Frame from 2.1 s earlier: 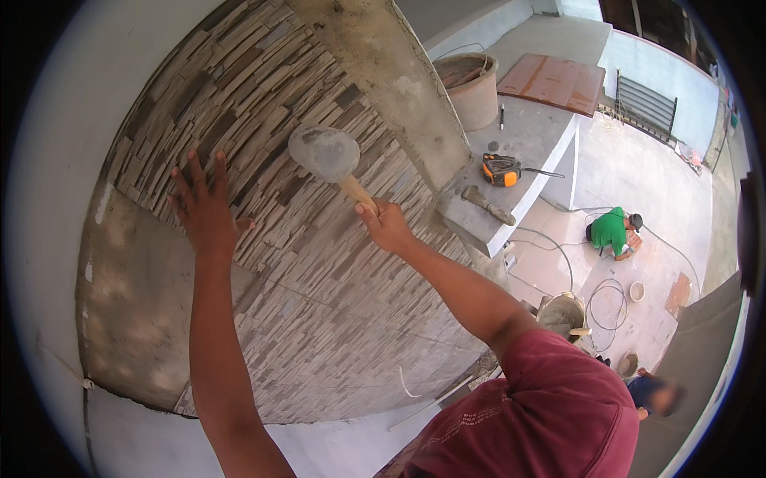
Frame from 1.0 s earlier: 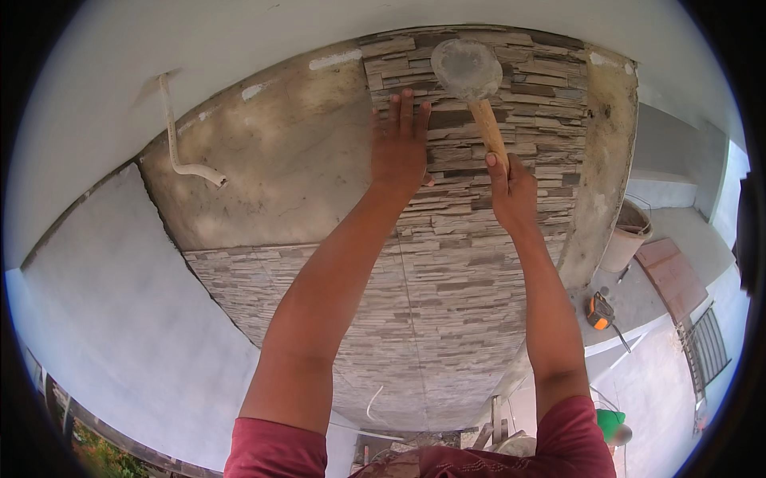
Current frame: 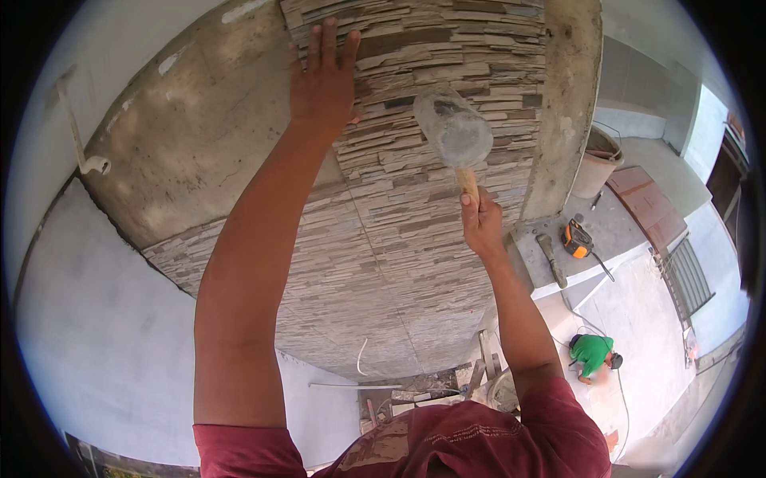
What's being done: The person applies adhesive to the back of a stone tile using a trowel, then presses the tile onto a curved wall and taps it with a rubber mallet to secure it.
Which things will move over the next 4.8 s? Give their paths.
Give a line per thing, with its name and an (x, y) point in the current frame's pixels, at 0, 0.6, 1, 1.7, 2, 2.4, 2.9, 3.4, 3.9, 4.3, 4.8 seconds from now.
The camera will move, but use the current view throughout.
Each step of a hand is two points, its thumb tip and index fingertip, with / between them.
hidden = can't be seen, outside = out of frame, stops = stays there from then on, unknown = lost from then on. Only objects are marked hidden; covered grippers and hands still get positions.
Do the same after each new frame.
rubber mallet with wooden handle: (462, 158) (496, 134) (504, 100) (497, 47) (476, 26) (460, 21) (476, 158) (465, 135) (467, 101) (499, 84) (476, 132)
left hand: (352, 114)/(356, 32) (434, 124)/(425, 37) (433, 126)/(418, 38) unknown
right hand: (460, 195)/(465, 201) (491, 171)/(480, 183) (503, 144)/(491, 156) (502, 95)/(499, 115) (489, 80)/(494, 103) (479, 79)/(486, 103) (485, 192)/(480, 202) (478, 180)/(479, 193) (498, 144)/(484, 152) (515, 127)/(504, 153) (496, 165)/(502, 164)

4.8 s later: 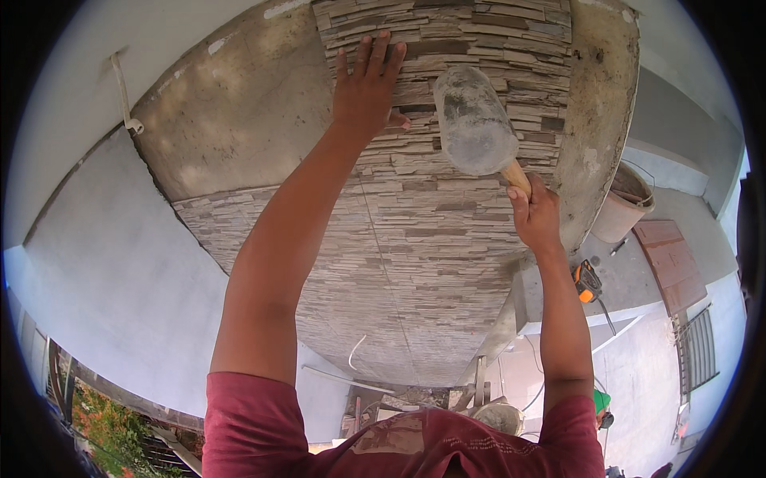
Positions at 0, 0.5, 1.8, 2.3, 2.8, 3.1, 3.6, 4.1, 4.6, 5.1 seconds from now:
rubber mallet with wooden handle: (493, 149) (502, 120) (552, 117) (524, 114) (505, 69) (463, 44) (447, 20) (516, 56) (483, 183) (483, 173)
left hand: (404, 123)/(403, 45) (390, 103)/(394, 44) (405, 116)/(399, 41) (405, 112)/(400, 38) (403, 117)/(400, 43) (411, 122)/(405, 44) unknown
right hand: (506, 185)/(517, 186) (510, 170)/(524, 177) (546, 157)/(508, 182) (524, 154)/(498, 184) (511, 129)/(515, 142) (483, 102)/(496, 123) (466, 75)/(483, 105) (512, 107)/(509, 130) (487, 214)/(489, 223) (482, 207)/(482, 220)

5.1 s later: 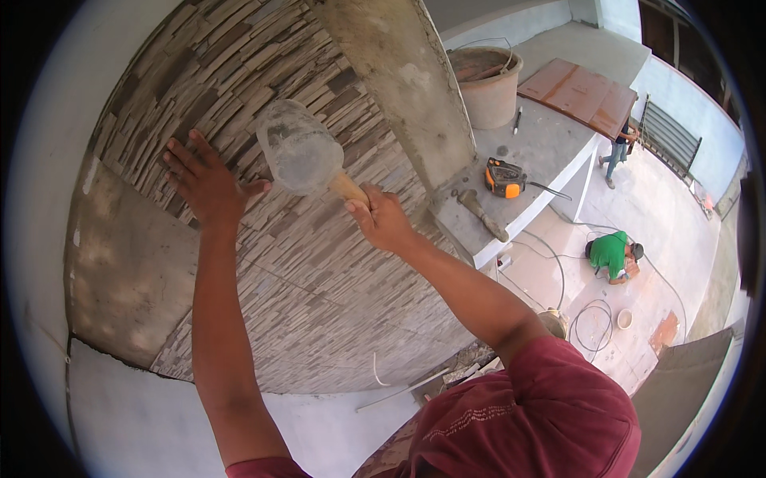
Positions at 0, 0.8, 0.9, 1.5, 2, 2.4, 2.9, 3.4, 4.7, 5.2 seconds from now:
rubber mallet with wooden handle: (326, 171) (374, 182) (357, 182) (267, 116) (194, 89) (185, 104) (441, 289) (421, 229) (530, 143) (581, 194)
left hand: (255, 186)/(189, 133) (207, 187)/(160, 134) (213, 185)/(162, 132) (215, 182)/(162, 130) (219, 187)/(165, 134) (214, 198)/(160, 141) (258, 185)/(197, 130) (313, 180)/(244, 131) (305, 173)/(255, 128) unknown
right hand: (344, 201)/(359, 208) (417, 235)/(427, 222) (407, 228)/(416, 212) (307, 150)/(327, 141) (248, 109)/(281, 105) (253, 132)/(288, 131) (465, 319)/(471, 333) (441, 267)/(448, 275) (549, 163)/(565, 168) (570, 296)/(572, 296)

